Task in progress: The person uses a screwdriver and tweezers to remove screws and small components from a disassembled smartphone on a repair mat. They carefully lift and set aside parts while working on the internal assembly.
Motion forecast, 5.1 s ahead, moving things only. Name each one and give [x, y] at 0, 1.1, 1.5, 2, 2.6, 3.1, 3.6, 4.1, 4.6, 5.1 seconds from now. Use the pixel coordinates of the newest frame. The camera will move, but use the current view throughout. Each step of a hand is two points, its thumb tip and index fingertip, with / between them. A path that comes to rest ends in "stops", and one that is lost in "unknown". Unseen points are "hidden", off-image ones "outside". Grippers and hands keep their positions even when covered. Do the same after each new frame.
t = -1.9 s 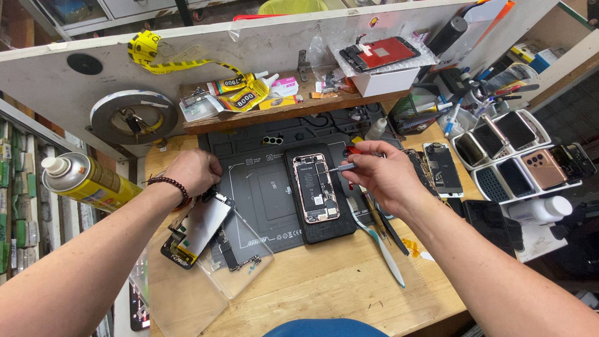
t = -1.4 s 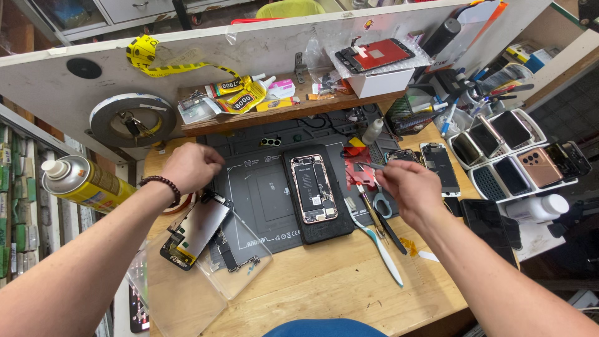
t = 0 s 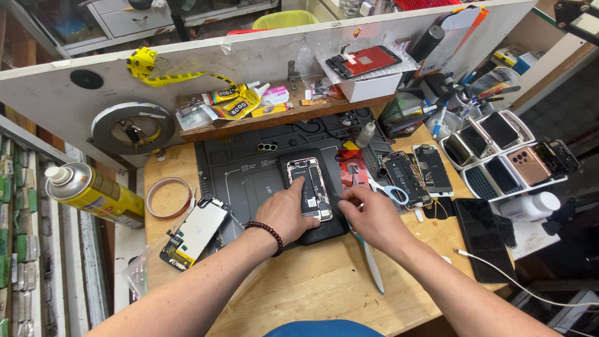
opened rose-gold smartphone body: [310, 189] [302, 180] [300, 176] [288, 192] [282, 213] [294, 203] [300, 197] [301, 192] [303, 189] [306, 189]
metal tweezers: [344, 198] [335, 191] [329, 198] [358, 184] [361, 189] stops
small metal ejector pin: hidden hidden hidden hidden hidden hidden hidden hidden [330, 152] [322, 175]
left hand: [316, 226]/[299, 178] [299, 171]/[309, 186] [298, 174]/[313, 186] [289, 177]/[293, 178] [286, 196]/[294, 199] [296, 186]/[304, 188] [301, 181]/[308, 182] [301, 177]/[306, 178] [302, 172]/[312, 175] [306, 171]/[317, 175]
right hand: [339, 202]/[339, 194] [313, 198]/[314, 194] [307, 203]/[311, 198] [355, 195]/[353, 205] [364, 205]/[371, 206] [338, 156]/[339, 149] [371, 157]/[376, 159] [336, 140]/[333, 139] [341, 151]/[333, 146] [328, 167]/[324, 164]

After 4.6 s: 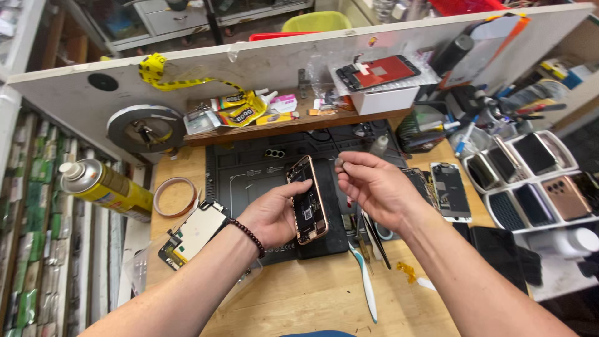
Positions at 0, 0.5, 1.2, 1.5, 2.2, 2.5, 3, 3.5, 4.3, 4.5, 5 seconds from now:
small metal ejector pin: [338, 164] [325, 188] [344, 180] [331, 188] [354, 154] hidden hidden hidden hidden hidden hidden
left hand: [307, 182]/[317, 185] [310, 182]/[322, 186] [319, 182]/[319, 177] [323, 186]/[322, 181] [308, 196]/[311, 190] [315, 196]/[315, 187] [313, 225]/[302, 186] [328, 237]/[305, 182] [327, 236]/[320, 209] [325, 237]/[315, 210] [324, 237]/[311, 210]
right hand: [349, 164]/[342, 157] [332, 180]/[328, 176] [349, 178]/[341, 175] [334, 190]/[332, 193] [357, 164]/[358, 154] [376, 178]/[379, 169] [378, 231]/[379, 220] [347, 221]/[348, 216] [346, 220]/[347, 214] [344, 223]/[346, 216] [349, 213]/[352, 208]

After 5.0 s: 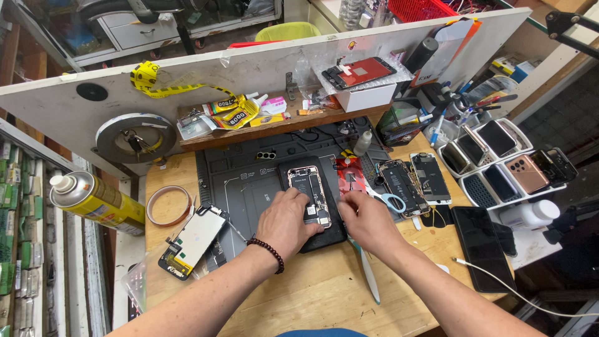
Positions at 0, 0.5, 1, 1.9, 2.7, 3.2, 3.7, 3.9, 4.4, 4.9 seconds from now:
thin metal pry tool: [340, 199] hidden hidden [332, 174] [333, 197] [326, 204] stops
left hand: [321, 231]/[306, 208] [323, 231]/[303, 204] [322, 228]/[304, 203] [323, 232]/[306, 205] [324, 204]/[305, 194] [318, 206]/[306, 194] stops
right hand: [341, 207]/[343, 203] [324, 200]/[317, 178] [323, 218]/[314, 191] [322, 182]/[325, 189] [334, 199]/[338, 191] [329, 207]/[330, 201] [329, 209]/[329, 205] [329, 208]/[329, 203] [330, 208]/[330, 203] [328, 212]/[331, 208]

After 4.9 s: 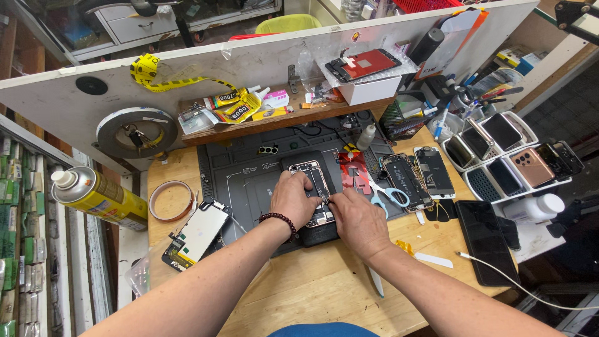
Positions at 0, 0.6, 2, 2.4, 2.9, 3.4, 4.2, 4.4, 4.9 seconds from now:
left hand: [319, 202]/[308, 189] [319, 201]/[308, 188] [315, 209]/[318, 196] [313, 206]/[318, 184] [321, 200]/[316, 189] [319, 196]/[309, 187] stops
right hand: [331, 207]/[334, 202] [333, 203]/[336, 198] [328, 199]/[330, 193] [338, 194]/[341, 187] [338, 207]/[341, 203] [337, 207]/[339, 204] [333, 203]/[333, 210] [333, 205]/[334, 211] [334, 198]/[336, 198]

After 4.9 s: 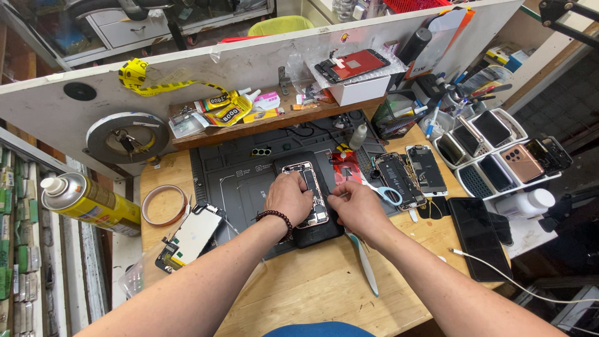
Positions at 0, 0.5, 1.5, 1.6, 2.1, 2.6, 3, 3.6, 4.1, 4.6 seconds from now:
right hand: [328, 198]/[330, 198] [325, 195]/[330, 194] [322, 194]/[324, 198] [322, 194]/[325, 198] [323, 195]/[326, 200] [330, 211]/[334, 209] [332, 202]/[334, 193] [332, 206]/[331, 201] [331, 208]/[331, 211] [331, 209]/[332, 206]

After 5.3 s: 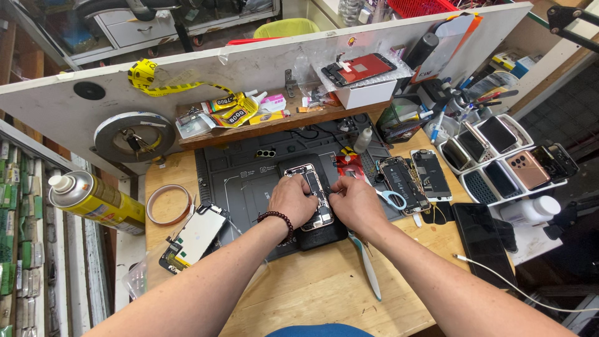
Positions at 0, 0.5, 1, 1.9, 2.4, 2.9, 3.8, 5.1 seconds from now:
left hand: [315, 200]/[305, 194] [315, 200]/[307, 193] [322, 201]/[307, 193] [318, 196]/[305, 189] [327, 193]/[305, 190] [321, 195]/[303, 185] [319, 195]/[303, 183] [302, 203]/[290, 182]
right hand: [332, 196]/[335, 191] [332, 196]/[334, 191] [330, 198]/[327, 194] [328, 198]/[322, 194] [329, 197]/[325, 194] [332, 194]/[330, 193] [329, 200]/[323, 195] [340, 182]/[335, 193]

